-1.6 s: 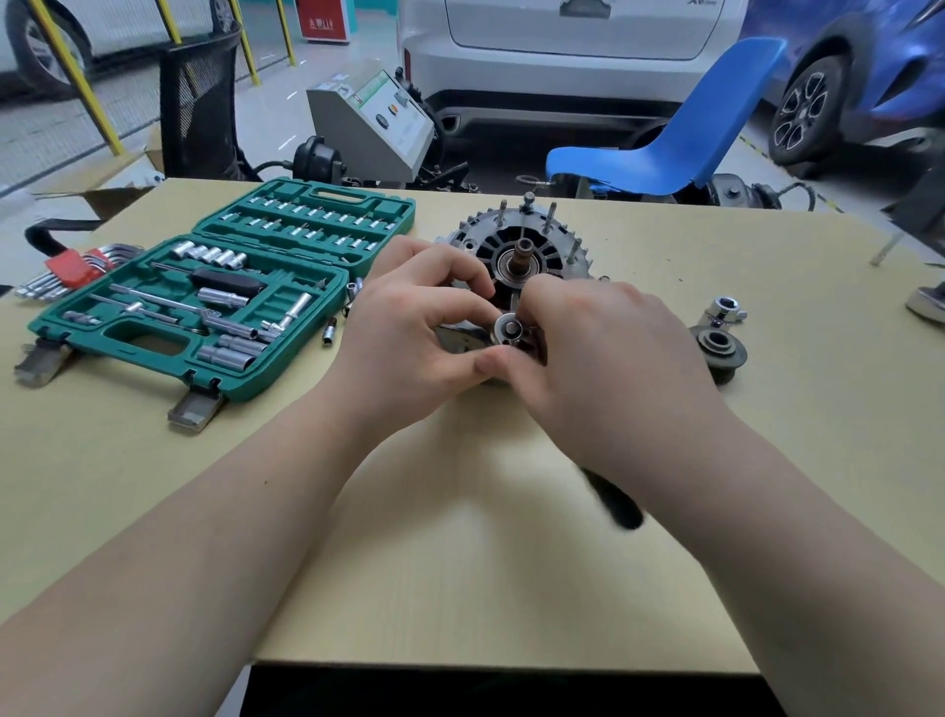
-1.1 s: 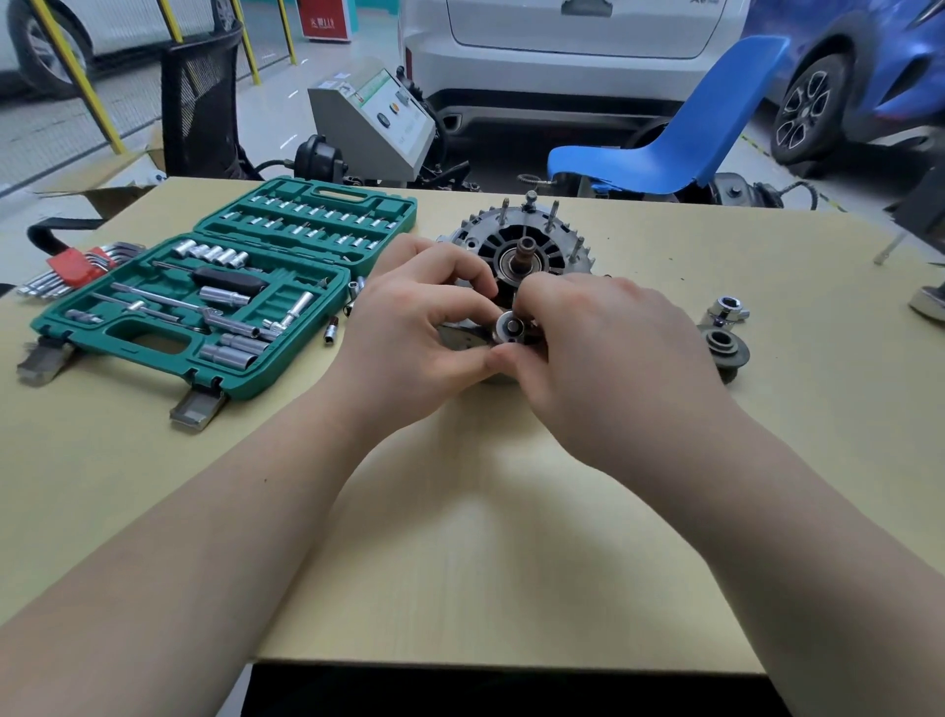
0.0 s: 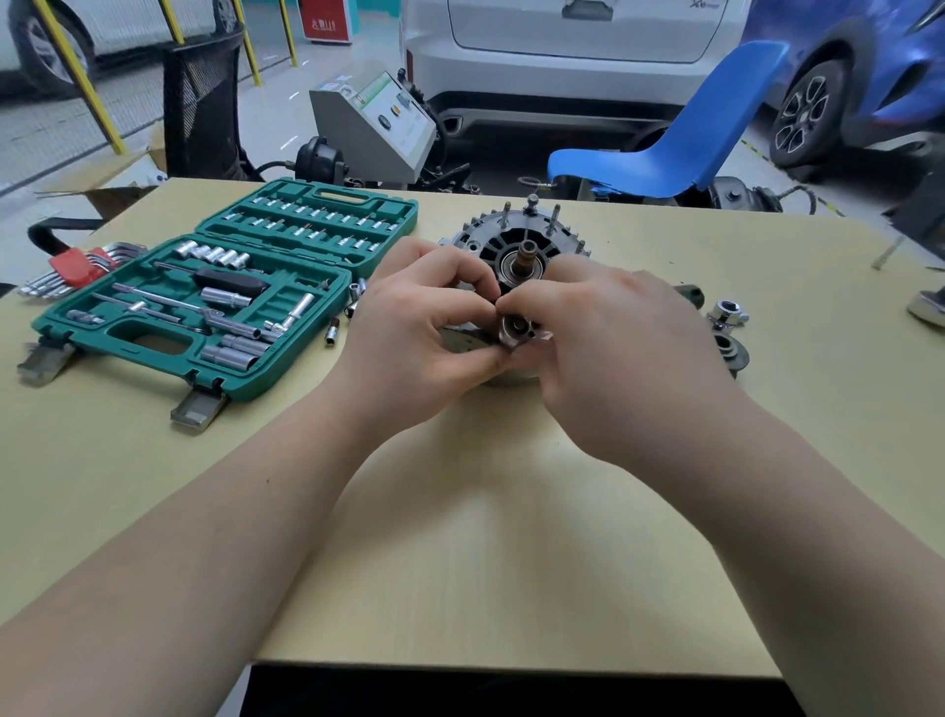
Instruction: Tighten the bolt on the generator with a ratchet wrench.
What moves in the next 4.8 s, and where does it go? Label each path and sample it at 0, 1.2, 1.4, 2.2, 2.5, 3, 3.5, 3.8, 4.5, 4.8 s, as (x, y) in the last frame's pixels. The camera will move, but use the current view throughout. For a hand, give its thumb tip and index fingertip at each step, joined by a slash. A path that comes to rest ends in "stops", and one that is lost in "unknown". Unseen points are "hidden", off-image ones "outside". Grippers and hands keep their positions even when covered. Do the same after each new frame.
ratchet wrench with black handle: (518, 328) (533, 336) (551, 332) (566, 330) (586, 354) (635, 382) (603, 396) (598, 396) (620, 373) (615, 376)
left hand: (515, 341)/(497, 336) (518, 339)/(504, 333) (521, 351)/(493, 312) (511, 348)/(499, 252) (504, 358)/(480, 233) (437, 268)/(455, 241) (458, 294)/(462, 239) (468, 307)/(460, 239) (511, 367)/(504, 283) (498, 351)/(497, 294)
right hand: (522, 336)/(502, 314) (510, 359)/(533, 333) (535, 354)/(558, 337) (551, 348)/(566, 332) (573, 366)/(578, 337) (603, 357)/(586, 302) (594, 381)/(567, 308) (591, 382)/(559, 312) (610, 381)/(590, 303) (602, 383)/(588, 302)

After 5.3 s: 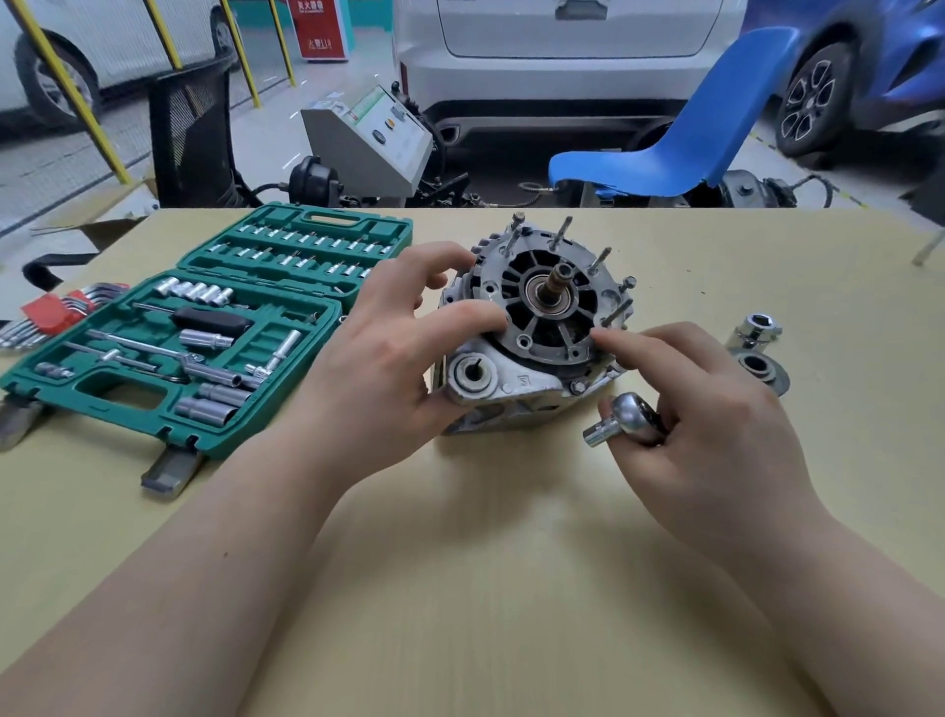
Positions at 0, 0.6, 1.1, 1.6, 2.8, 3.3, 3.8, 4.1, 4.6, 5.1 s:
ratchet wrench with black handle: (635, 418) (612, 431) (609, 409) (607, 401) (687, 429) (635, 382) (611, 378) (621, 369) stops
left hand: (474, 376)/(497, 325) (458, 374)/(493, 320) (459, 372)/(494, 318) (466, 371)/(494, 321) (529, 399)/(503, 289) (566, 405)/(461, 254) (566, 392)/(483, 264) (595, 352)/(548, 267) (585, 363)/(542, 356) (579, 361)/(533, 359)
right hand: (637, 423)/(599, 336) (621, 440)/(582, 331) (611, 421)/(565, 330) (609, 412)/(563, 327) (616, 405)/(610, 363) (592, 398)/(611, 355) (595, 386)/(576, 316) (615, 384)/(598, 311) (622, 379)/(600, 351) (595, 391)/(617, 367)

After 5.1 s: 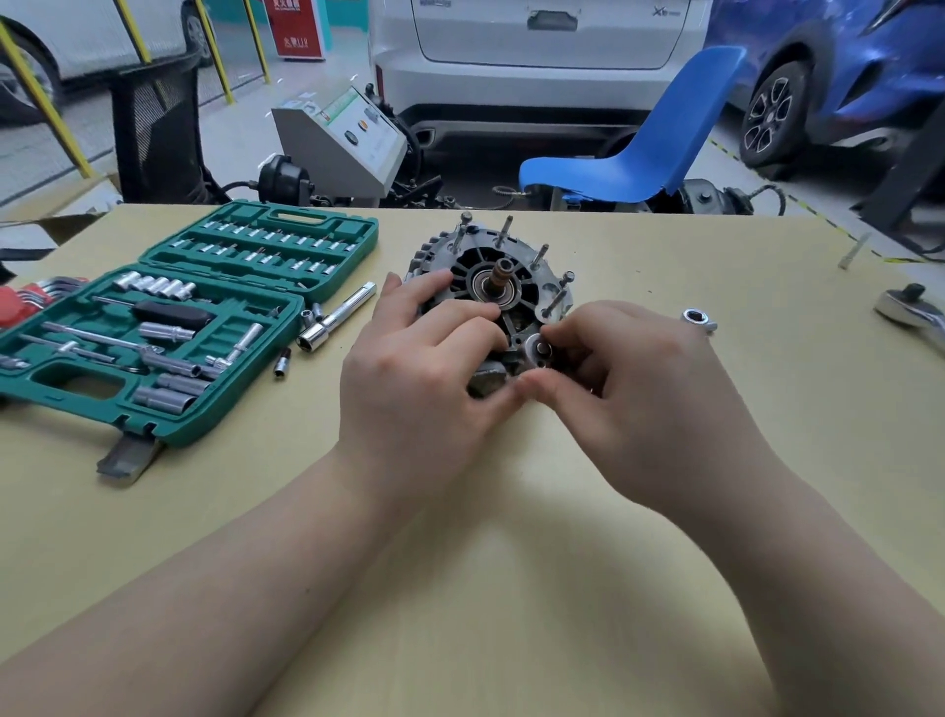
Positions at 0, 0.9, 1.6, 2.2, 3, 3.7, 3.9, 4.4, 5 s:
ratchet wrench with black handle: (545, 352) (551, 350) (553, 346) (551, 347) (572, 440) (626, 322) (611, 325) (611, 329) (588, 378)
left hand: (518, 349)/(478, 348) (513, 344)/(479, 346) (526, 347)/(476, 332) (522, 351)/(478, 344) (519, 349)/(478, 350) (501, 348)/(467, 294) (486, 340)/(447, 279) (464, 343)/(443, 276) (465, 344)/(420, 264)
right hand: (527, 374)/(548, 353) (529, 365)/(554, 353) (543, 364)/(525, 330) (540, 370)/(530, 340) (518, 375)/(561, 369) (538, 317)/(603, 321) (531, 316)/(590, 333) (554, 304)/(580, 340) (547, 371)/(556, 289)

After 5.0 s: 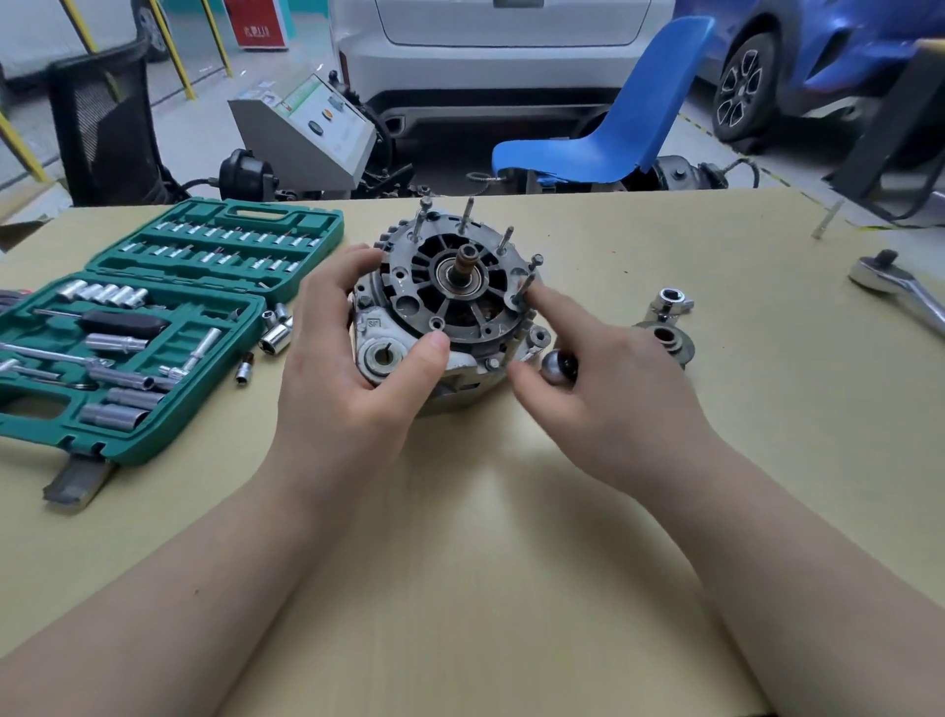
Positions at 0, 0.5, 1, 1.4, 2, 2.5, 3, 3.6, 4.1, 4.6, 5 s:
ratchet wrench with black handle: (561, 367) (560, 369) (556, 373) (561, 373) (527, 410) (517, 419) (519, 418) (546, 394) (563, 352) (550, 347) (545, 346)
left hand: (430, 339)/(376, 256) (432, 339)/(377, 255) (426, 343)/(397, 266) (435, 359)/(419, 310) (426, 378)/(391, 259) (449, 383)/(381, 240) (436, 385)/(416, 269) (423, 373)/(423, 318) (451, 381)/(371, 240) (490, 402)/(372, 253) (502, 375)/(374, 256)
right hand: (518, 362)/(523, 275) (528, 371)/(507, 266) (523, 375)/(509, 257) (530, 374)/(509, 265) (499, 408)/(476, 310) (485, 424)/(454, 312) (480, 420)/(452, 311) (504, 388)/(478, 316) (520, 364)/(530, 347) (512, 351)/(525, 275) (520, 355)/(520, 326)

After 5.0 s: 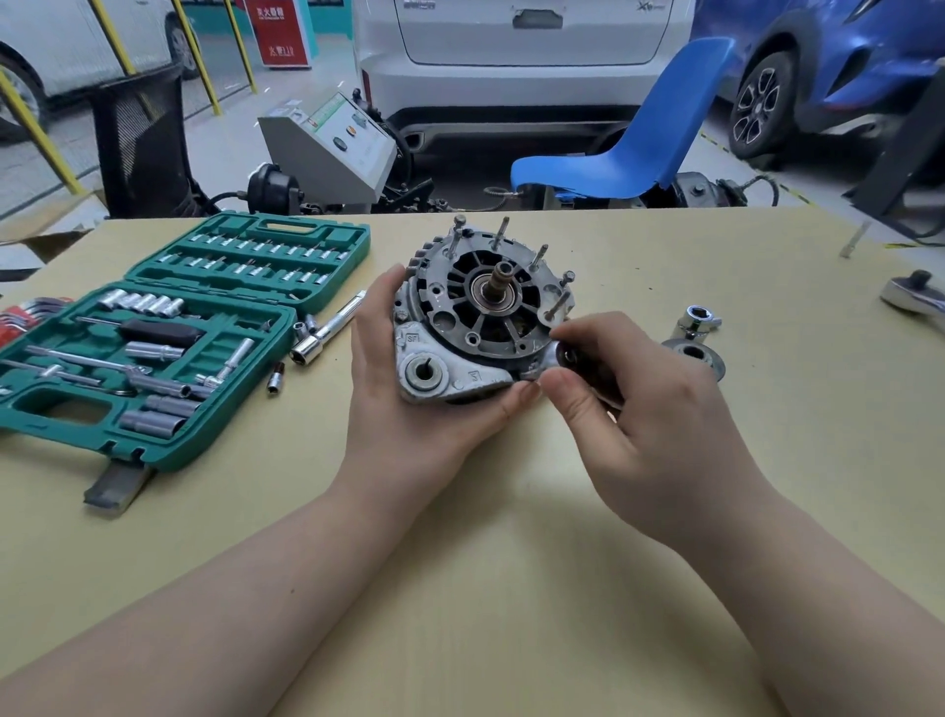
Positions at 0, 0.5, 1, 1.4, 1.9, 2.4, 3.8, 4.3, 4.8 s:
ratchet wrench with black handle: (580, 364) (566, 355) (575, 355) (557, 357) (549, 401) (565, 357) (574, 460) (573, 467) (583, 465)
left hand: (535, 391)/(412, 272) (527, 390)/(410, 279) (528, 391)/(411, 279) (530, 389)/(414, 279) (535, 395)/(417, 277) (539, 386)/(419, 281) (533, 386)/(418, 277) (532, 389)/(398, 271) (527, 344)/(510, 361)
right hand: (556, 372)/(555, 343) (562, 368)/(545, 338) (563, 365)/(555, 332) (553, 372)/(539, 341) (501, 387)/(540, 378) (541, 366)/(539, 337) (502, 353)/(558, 371) (517, 375)/(566, 360) (517, 358)/(554, 360)

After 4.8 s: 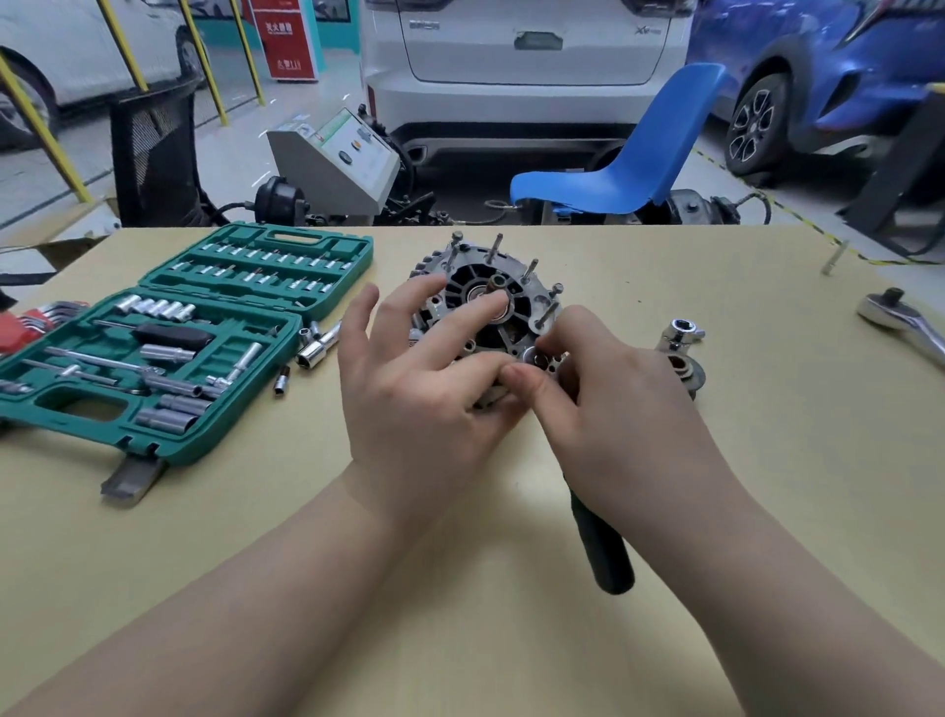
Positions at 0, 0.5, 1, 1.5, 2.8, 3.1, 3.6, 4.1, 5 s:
ratchet wrench with black handle: (565, 461) (541, 363) (566, 467) (549, 363) (547, 360) (547, 361) (560, 347) (552, 355) (601, 466)
left hand: (517, 351)/(502, 366) (516, 355)/(508, 366) (496, 349)/(502, 354) (520, 357)/(507, 360) (525, 357)/(506, 360) (514, 357)/(507, 361) (517, 366)/(494, 358) (531, 354)/(499, 363) (528, 349)/(502, 363)
right hand: (507, 363)/(541, 365) (541, 382)/(525, 346) (514, 382)/(544, 368) (527, 382)/(542, 363) (535, 385)/(528, 349) (523, 377)/(546, 356) (549, 364)/(547, 345) (541, 378)/(549, 357) (543, 355)/(571, 378)

